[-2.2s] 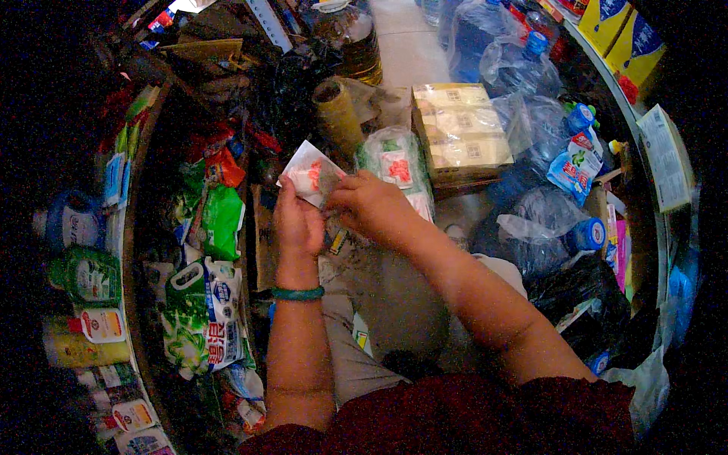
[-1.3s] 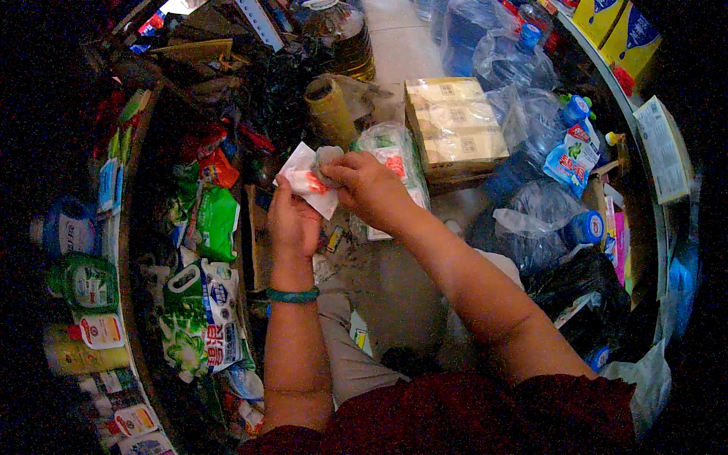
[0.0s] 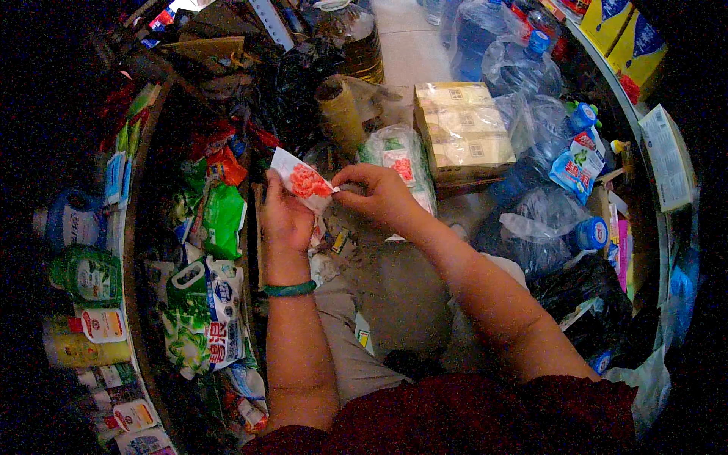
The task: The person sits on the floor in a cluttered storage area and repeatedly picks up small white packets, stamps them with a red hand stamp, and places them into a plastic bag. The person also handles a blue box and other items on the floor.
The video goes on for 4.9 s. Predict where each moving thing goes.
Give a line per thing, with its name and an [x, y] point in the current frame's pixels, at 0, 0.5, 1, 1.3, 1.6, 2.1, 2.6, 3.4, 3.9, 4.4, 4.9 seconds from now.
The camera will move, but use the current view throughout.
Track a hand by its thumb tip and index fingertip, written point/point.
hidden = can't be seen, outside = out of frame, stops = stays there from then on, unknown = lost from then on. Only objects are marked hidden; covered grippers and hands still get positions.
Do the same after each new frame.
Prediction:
white packet with red print: [303, 180] [305, 183] [315, 186] [310, 185] [320, 186] [331, 198] [334, 194] [302, 186] [298, 181] [308, 185] [300, 186]
small gray cloth: hidden [332, 185] [339, 162] [314, 174] [344, 166] [338, 156] [355, 152] [325, 189] [323, 190] [344, 155] [339, 190]
left hand: [268, 175]/[293, 163] [281, 169]/[305, 165] [286, 166]/[317, 157] [285, 169]/[327, 155] [288, 168]/[325, 157] [304, 171]/[335, 163] [303, 169]/[339, 164] [262, 175]/[303, 153] [259, 177]/[298, 153] [264, 171]/[303, 152] [261, 174]/[290, 154]
right hand: [341, 198]/[339, 186] [340, 208]/[339, 199] [345, 168]/[345, 145] [338, 209]/[320, 193] [360, 188]/[351, 169] [356, 185]/[344, 162] [370, 170]/[365, 153] [356, 213]/[342, 204] [341, 221]/[331, 212] [359, 178]/[354, 161] [352, 212]/[346, 199]

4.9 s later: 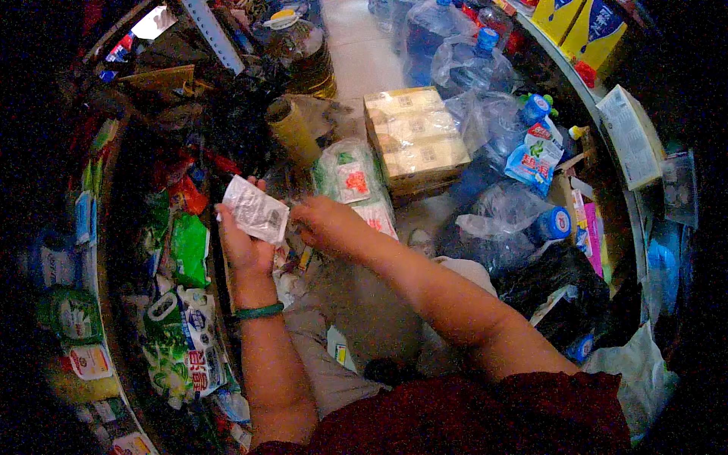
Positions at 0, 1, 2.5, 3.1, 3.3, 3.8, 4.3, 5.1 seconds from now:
white packet with red print: [255, 210] [256, 199] [252, 196] [283, 190] [284, 191] [297, 187] [304, 191] [296, 187]
white packet with red print: [354, 182] [354, 182] [374, 179] [304, 165] [295, 178] [307, 173] [327, 152] [320, 164]
small gray cloth: [292, 212] [362, 154] [358, 171] hidden hidden hidden hidden hidden
left hand: [217, 203]/[244, 180] [231, 182]/[251, 172] [230, 178]/[248, 169] [257, 174]/[283, 166] [251, 178]/[289, 159] [293, 184]/[307, 164] [299, 181]/[300, 177] [276, 175]/[293, 167]
right hand: [307, 232]/[300, 219] [361, 131]/[365, 128] [372, 191]/[385, 193] [326, 158]/[324, 155] [316, 173]/[313, 167] [328, 170]/[320, 158] [346, 150]/[338, 144] [340, 164]/[335, 152]

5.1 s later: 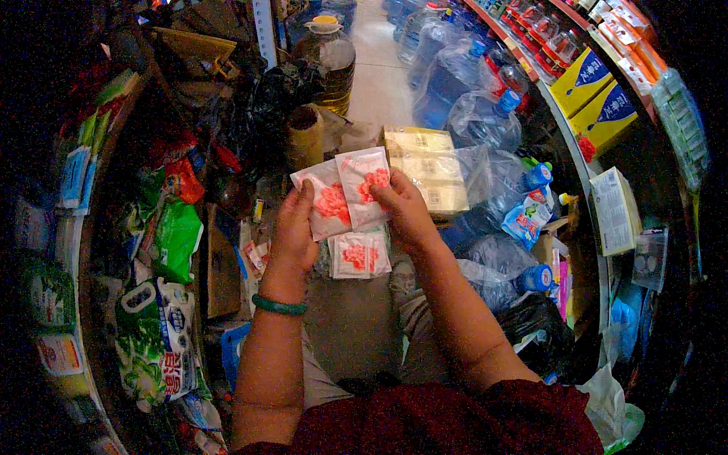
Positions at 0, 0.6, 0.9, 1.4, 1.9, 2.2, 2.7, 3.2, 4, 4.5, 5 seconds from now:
white packet with red print: [323, 199] [321, 201] [320, 204] [458, 167] [478, 186] [482, 165] [394, 213] [303, 262] [293, 234] [305, 213] [311, 224]
white packet with red print: [365, 185] [342, 199] [339, 204] [462, 167] [481, 185] [491, 164] [294, 283] [308, 261] [298, 232] [310, 212] [317, 220]
clear plastic bag: [475, 174] [475, 174] [475, 174] [475, 174] [479, 168] [448, 136] [296, 207] [253, 229] [253, 236] [267, 225] [319, 239]
left hand: [307, 181]/[322, 178] [309, 181]/[327, 176] [319, 191]/[329, 184] [315, 187]/[323, 187] [322, 192]/[329, 192] [315, 189]/[324, 191] [293, 238]/[297, 217] [256, 249]/[252, 237] [315, 255]/[313, 235] [319, 247]/[320, 231] [368, 265]/[367, 252]
right hand: [374, 188]/[368, 174] [344, 203]/[351, 182] [347, 197]/[336, 196] [459, 163]/[461, 168] [479, 180]/[485, 185] [491, 159]/[484, 160] [320, 287]/[305, 277] [306, 262]/[309, 257] [310, 241]/[314, 246] [317, 226]/[311, 222] [314, 227]/[309, 219]

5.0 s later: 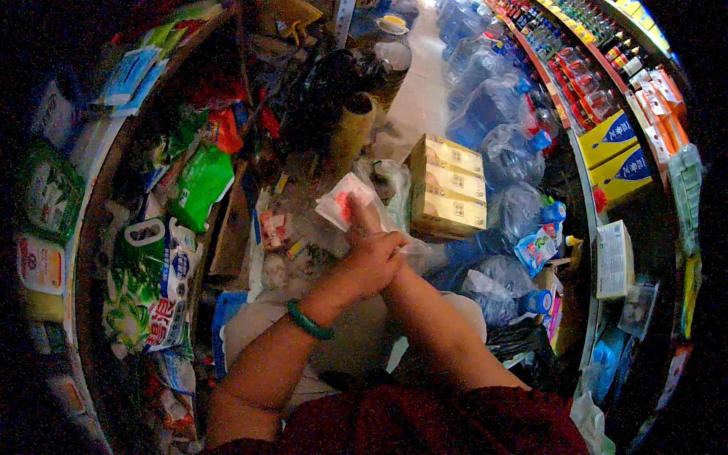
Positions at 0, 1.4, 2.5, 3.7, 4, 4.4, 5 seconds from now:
clear plastic bag: [358, 216] [356, 226] [359, 228] [343, 249] [331, 245] [349, 236] [353, 227]
white packet with red print: hidden [372, 245] [402, 223] [351, 251] [350, 234] [359, 218] hidden
left hand: [401, 251]/[401, 240] [334, 188]/[330, 194] [344, 193]/[339, 198] [394, 234]/[388, 235] [407, 237]/[399, 234] [402, 234]/[398, 227] [368, 190]/[366, 193]
right hand: [345, 208]/[341, 199] [374, 247]/[395, 244] [415, 219]/[416, 196] [362, 248]/[359, 245] [363, 249]/[360, 245] [356, 245]/[352, 242] [352, 230]/[347, 227]

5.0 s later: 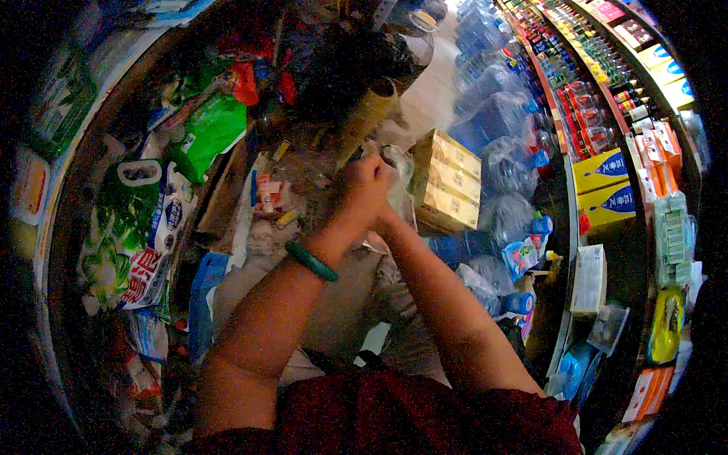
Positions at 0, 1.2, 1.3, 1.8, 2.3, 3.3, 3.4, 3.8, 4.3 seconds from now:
clear plastic bag: [370, 199] [370, 185] [369, 185] [370, 184] [377, 186] [371, 187] [369, 186] [362, 198] [338, 200]
white packet with red print: hidden [370, 225] [369, 222] [391, 215] [385, 228] [391, 222] [401, 208] [413, 197] hidden
left hand: [386, 167]/[382, 170] [349, 134]/[340, 139] [351, 133]/[343, 139] [346, 133]/[340, 140] [354, 137]/[347, 142] [356, 143]/[348, 147] [358, 145]/[351, 149] [366, 154]/[361, 157] [385, 177]/[378, 179]
right hand: [353, 206]/[348, 202] [367, 230]/[377, 230] [376, 225]/[382, 225] [395, 216]/[396, 217] [385, 231]/[387, 236] [390, 216]/[389, 217] [403, 210]/[403, 207] [426, 199]/[426, 175] [372, 218]/[368, 212]

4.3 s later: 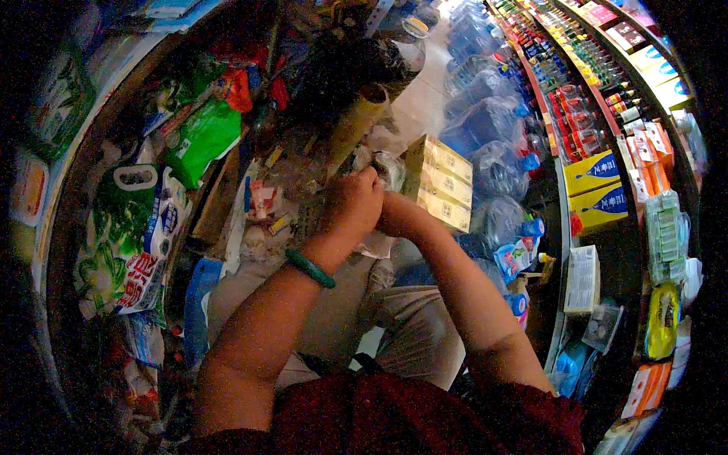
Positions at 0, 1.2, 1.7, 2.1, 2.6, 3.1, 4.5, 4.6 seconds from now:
clear plastic bag: [332, 205] [343, 223] [342, 221] [341, 222] [368, 209] [365, 193] [374, 193] [364, 192]
left hand: [379, 182]/[372, 184] [396, 207]/[389, 208] [397, 207]/[390, 208] [398, 203]/[390, 204] [368, 169]/[365, 172] [348, 147]/[344, 151] stops
right hand: [366, 223]/[361, 217] [367, 206]/[374, 204] [370, 206]/[377, 205] [367, 208]/[376, 206] [380, 190]/[380, 183] [374, 238]/[390, 234] [380, 240]/[387, 240] [379, 241]/[387, 240]

